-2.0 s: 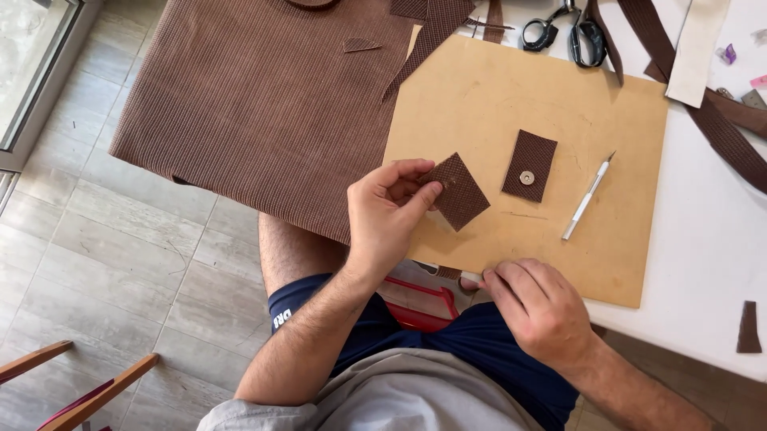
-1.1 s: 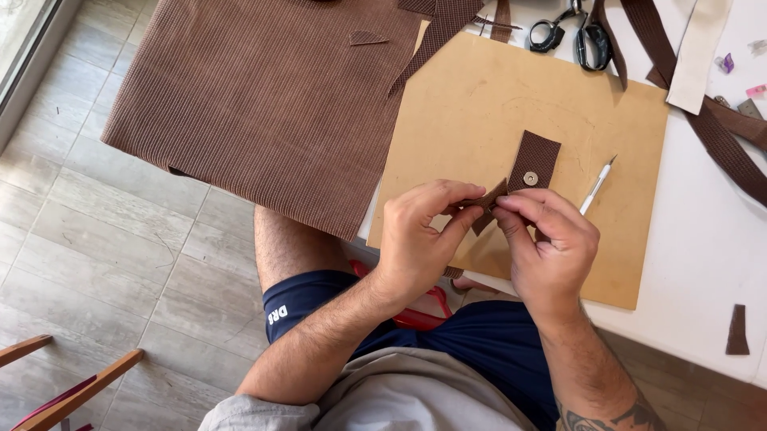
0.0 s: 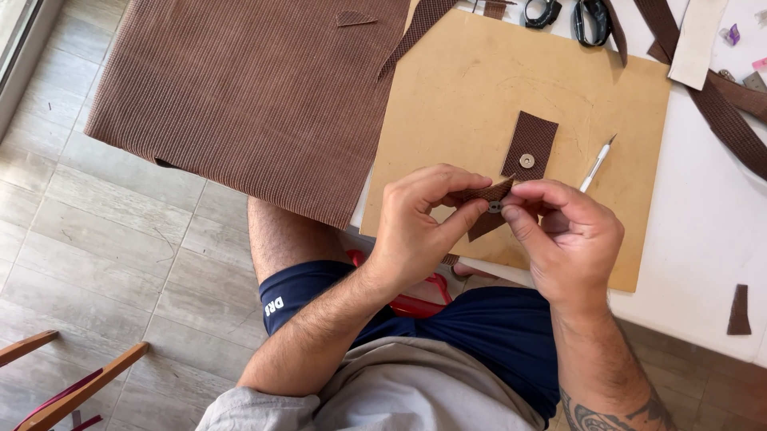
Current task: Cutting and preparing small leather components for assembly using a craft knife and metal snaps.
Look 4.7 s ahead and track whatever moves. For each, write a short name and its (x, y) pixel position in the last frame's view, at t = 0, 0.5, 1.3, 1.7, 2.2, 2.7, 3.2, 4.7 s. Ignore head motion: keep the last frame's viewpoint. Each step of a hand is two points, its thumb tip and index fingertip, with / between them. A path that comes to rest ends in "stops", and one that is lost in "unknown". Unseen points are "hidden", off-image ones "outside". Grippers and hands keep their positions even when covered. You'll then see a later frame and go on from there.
brown leather tab with metal snap: (490, 207) (495, 211) (498, 210) (507, 214) (511, 221) (508, 223) (516, 202) (536, 281)
small metal snap washer: (495, 207) (501, 211) (500, 216) (510, 214) hidden hidden hidden (538, 264)
left hand: (486, 199)/(489, 181) (491, 205)/(496, 194) (495, 206)/(499, 196) (509, 203)/(517, 189) (514, 206)/(527, 203) (512, 202)/(521, 198) (507, 198)/(524, 168) (534, 270)/(492, 277)
right hand: (505, 206)/(517, 190) (510, 204)/(520, 180) (504, 208)/(522, 180) (515, 207)/(525, 199) (511, 216)/(526, 204) (513, 213)/(528, 204) (524, 198)/(527, 196) (548, 264)/(522, 257)

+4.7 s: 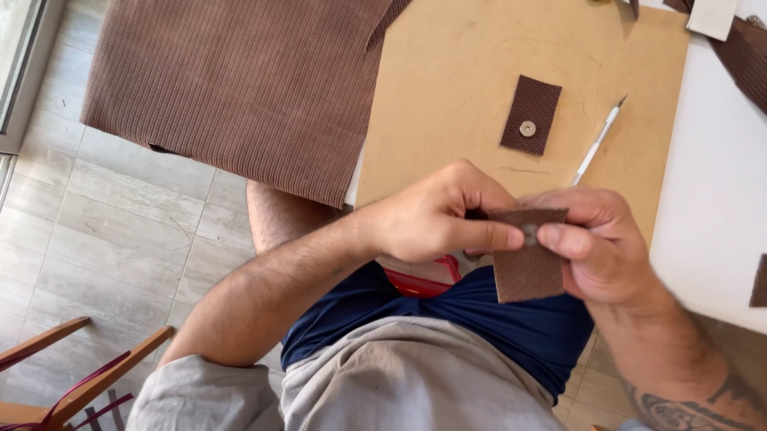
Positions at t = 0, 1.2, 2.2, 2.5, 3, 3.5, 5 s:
brown leather tab with metal snap: (529, 253) (460, 146) (496, 157) (496, 161) (479, 153) (484, 167) (505, 191)
silver craft knife: (598, 142) (598, 142) (608, 154) (618, 138) (631, 149) (636, 157) (636, 157)
left hand: (523, 241)/(480, 249) (363, 188)/(368, 179) (462, 158)/(463, 121) (439, 174)/(498, 113) (468, 179)/(469, 96) (468, 209)/(484, 107) (512, 196)/(495, 173)
right hand: (543, 235)/(517, 230) (560, 227)/(560, 225) (591, 173)/(592, 146) (614, 161)/(611, 151) (611, 162)/(634, 143) (488, 198)/(501, 135) (517, 192)/(527, 184)

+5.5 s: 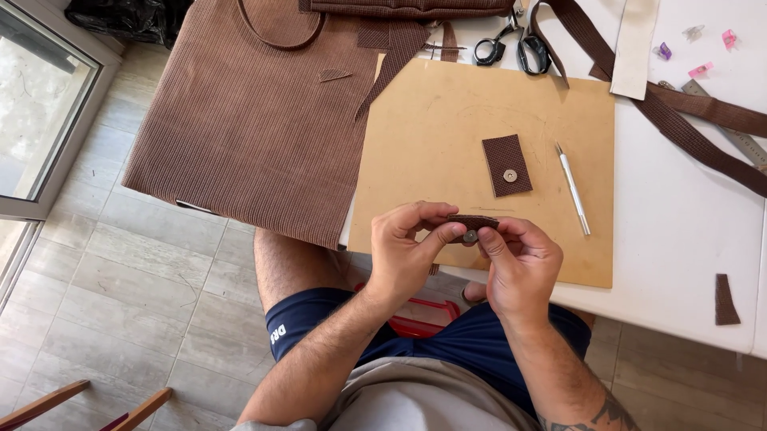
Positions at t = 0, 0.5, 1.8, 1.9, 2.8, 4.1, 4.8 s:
brown leather tab with metal snap: (471, 227) (464, 225) (434, 198) (433, 197) (437, 206) (415, 210) (412, 205)
brown leather tab with metal snap: (507, 165) (507, 165) (486, 187) (481, 197) (485, 196) (445, 193) (498, 188)
left hand: (464, 223)/(456, 205) (451, 217)/(448, 206) (425, 187)/(419, 189) (426, 188)/(419, 188) (436, 193)/(434, 194) (429, 183)/(428, 212) (395, 201)/(424, 169)
right hand: (480, 226)/(491, 228) (471, 223)/(486, 218) (477, 184)/(491, 171) (481, 190)/(499, 163) (472, 215)/(481, 185) (460, 223)/(470, 192) (506, 190)/(511, 186)

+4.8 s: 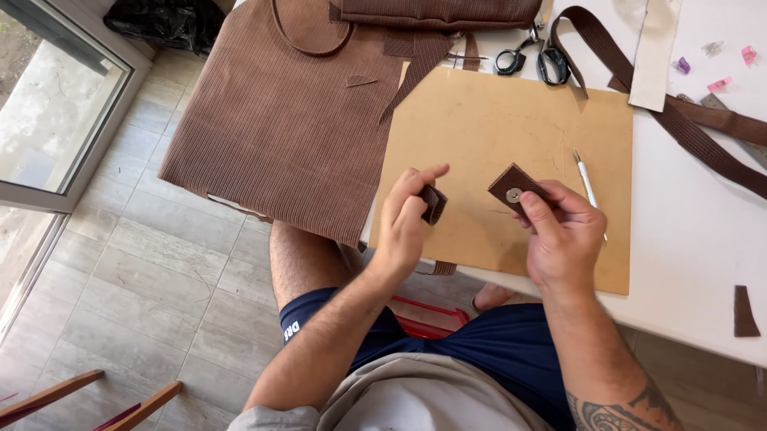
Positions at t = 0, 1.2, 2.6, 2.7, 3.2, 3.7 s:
brown leather tab with metal snap: (433, 205) (474, 200) (480, 200) (480, 203) (478, 211) (484, 216)
brown leather tab with metal snap: (516, 192) (492, 201) (489, 201) (488, 208) (482, 222) (486, 223)
left hand: (417, 201)/(446, 172) (477, 197)/(468, 191) (483, 216)/(472, 197) (473, 210)/(467, 194) (483, 238)/(469, 190) (480, 232)/(468, 192)
right hand: (524, 194)/(529, 191) (485, 206)/(493, 207) (478, 221)/(491, 207) (485, 225)/(488, 212) (496, 214)/(504, 203) (498, 219)/(507, 212)

